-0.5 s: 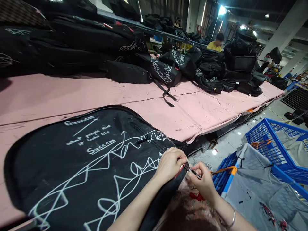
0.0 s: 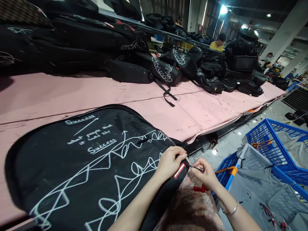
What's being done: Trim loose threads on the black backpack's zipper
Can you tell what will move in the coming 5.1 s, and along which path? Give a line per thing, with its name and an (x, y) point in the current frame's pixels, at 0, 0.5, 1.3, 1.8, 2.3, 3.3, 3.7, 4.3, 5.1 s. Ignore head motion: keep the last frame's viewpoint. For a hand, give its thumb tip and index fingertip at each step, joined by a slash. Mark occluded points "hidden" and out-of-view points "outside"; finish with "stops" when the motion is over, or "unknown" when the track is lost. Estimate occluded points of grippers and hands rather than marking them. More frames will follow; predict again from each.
black backpack with white scribble print: (96, 172) (99, 173) (98, 177) (97, 175) (100, 175) (82, 185) (79, 190) (77, 190) (76, 189)
small black thread snips: (195, 167) (194, 177) (185, 186) (196, 163) (197, 172) (164, 187) (160, 191) stops
left hand: (185, 154)/(185, 158) (166, 179)/(173, 172) (168, 180)/(175, 180) (168, 202)/(169, 178) (155, 202)/(158, 180) unknown
right hand: (192, 169)/(194, 169) (193, 184)/(193, 177) (183, 188)/(180, 186) (199, 166)/(196, 161) (193, 161)/(192, 169) (169, 187)/(165, 185) (165, 188)/(162, 187) stops

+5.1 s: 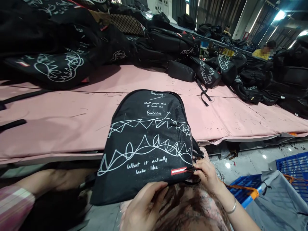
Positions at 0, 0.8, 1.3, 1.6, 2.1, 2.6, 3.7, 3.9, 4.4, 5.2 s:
small black thread snips: (191, 169) (193, 172) (186, 173) (181, 174) (178, 176) (194, 168) (193, 167) stops
left hand: (166, 193)/(167, 188) (164, 192)/(167, 190) (161, 193)/(166, 192) (161, 194)/(166, 193) (162, 194)/(166, 194) unknown
right hand: (196, 171)/(193, 168) (198, 173)/(195, 171) (193, 174)/(189, 172) (187, 175)/(184, 174) (185, 177)/(182, 177) (197, 168)/(197, 170) (196, 167)/(197, 169) (195, 167)/(195, 168) stops

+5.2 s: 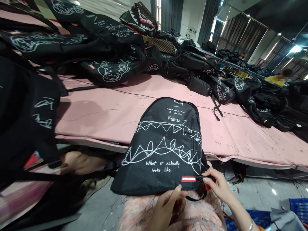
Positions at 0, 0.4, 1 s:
small black thread snips: (201, 178) (201, 177) (194, 176)
right hand: (205, 179)/(203, 179) (204, 178)/(203, 179) (198, 177)/(198, 179)

